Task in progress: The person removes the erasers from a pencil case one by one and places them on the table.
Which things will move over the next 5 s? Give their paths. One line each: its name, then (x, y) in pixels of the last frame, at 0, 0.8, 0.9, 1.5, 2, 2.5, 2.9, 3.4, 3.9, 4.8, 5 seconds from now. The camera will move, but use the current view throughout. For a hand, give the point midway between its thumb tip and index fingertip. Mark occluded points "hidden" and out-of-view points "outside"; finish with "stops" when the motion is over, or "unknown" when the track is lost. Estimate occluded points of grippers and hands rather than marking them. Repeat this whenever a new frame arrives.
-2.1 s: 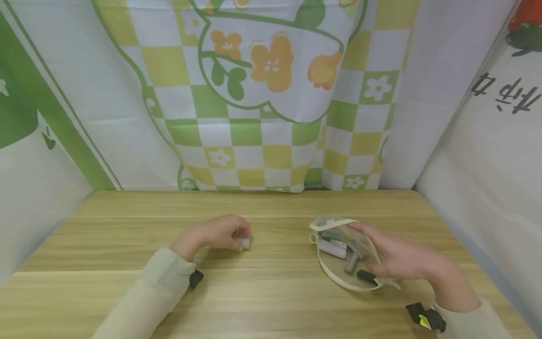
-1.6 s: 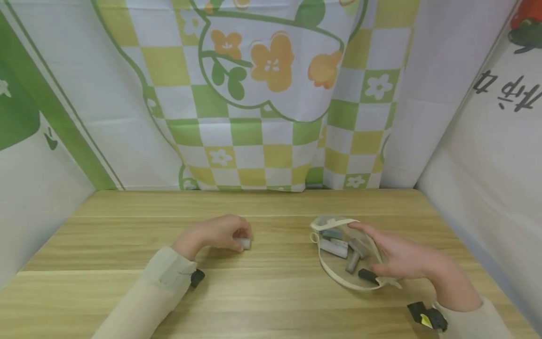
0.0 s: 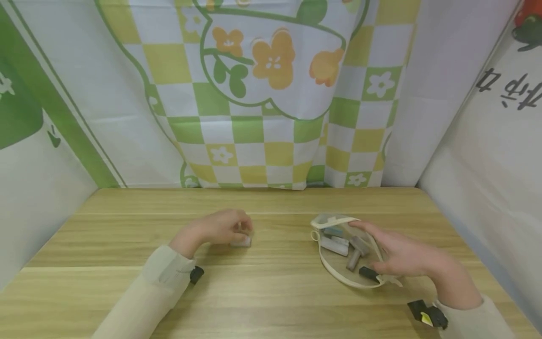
left hand: (243, 234) (254, 230) (256, 230) (273, 234) (289, 238) (304, 242) (312, 248) (325, 253) (339, 259) (357, 267) (358, 268)

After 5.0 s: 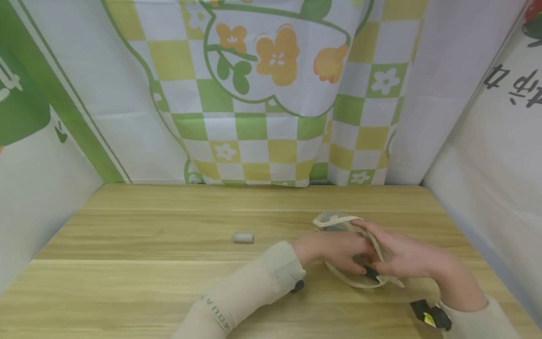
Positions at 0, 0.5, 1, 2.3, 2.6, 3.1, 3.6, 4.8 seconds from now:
black eraser: (371, 273) (372, 273) (369, 277) (364, 274) (359, 270) (352, 267) (345, 268) (319, 253)
left hand: (360, 266) (360, 271) (358, 273) (353, 270) (347, 266) (341, 264) (334, 264) (310, 252)

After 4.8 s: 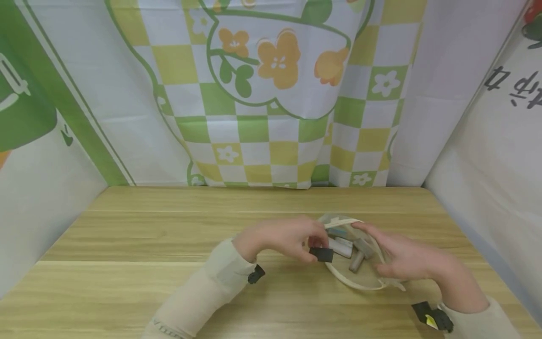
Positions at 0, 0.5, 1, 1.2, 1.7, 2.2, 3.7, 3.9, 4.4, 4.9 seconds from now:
black eraser: (321, 254) (311, 248) (299, 244) (293, 242) (281, 237) (274, 240) stops
left hand: (312, 253) (302, 247) (291, 244) (286, 243) (274, 239) (268, 240) stops

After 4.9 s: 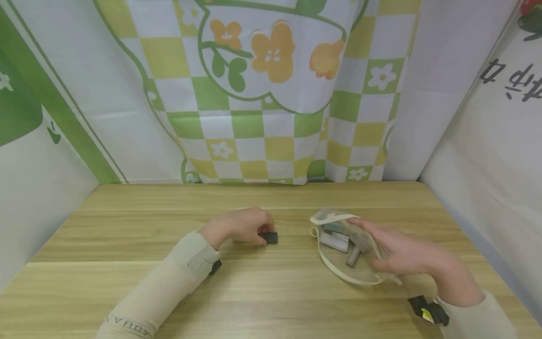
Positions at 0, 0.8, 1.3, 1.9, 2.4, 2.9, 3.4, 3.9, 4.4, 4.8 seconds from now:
left hand: (260, 238) (263, 236) (268, 233) (277, 234) (289, 235) (306, 240) (318, 243) (331, 248) (340, 251) (345, 252)

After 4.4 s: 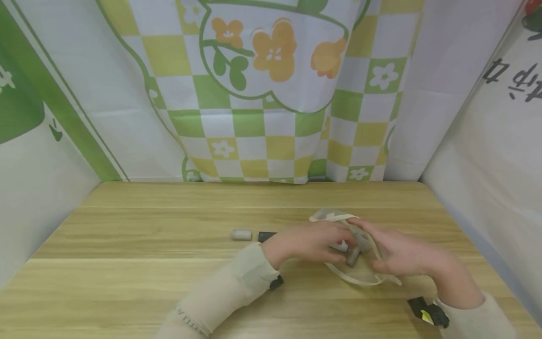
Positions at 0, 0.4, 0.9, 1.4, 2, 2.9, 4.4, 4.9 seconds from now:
brownish gray eraser: (353, 256) (353, 256) (353, 256) (353, 256) (349, 260) (349, 260) (342, 262) (335, 260)
left hand: (340, 251) (345, 252) (346, 252) (346, 255) (344, 261) (343, 261) (337, 260) (330, 259)

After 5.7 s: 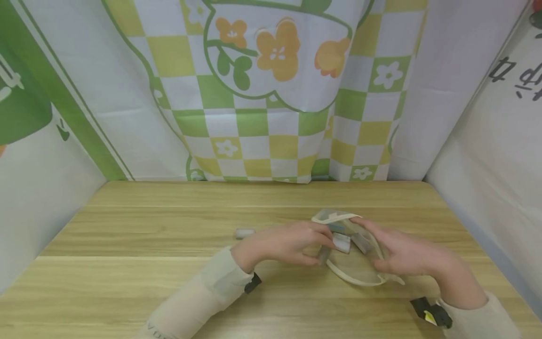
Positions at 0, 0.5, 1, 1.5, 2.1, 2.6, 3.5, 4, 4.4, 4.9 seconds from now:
brownish gray eraser: (324, 253) (312, 250) (303, 248) (290, 246) (275, 244) (263, 244) (245, 242) (241, 246) (239, 249) (239, 251)
left hand: (318, 254) (309, 248) (299, 246) (286, 246) (272, 242) (260, 243) (243, 240) (238, 243) (236, 246) (235, 250)

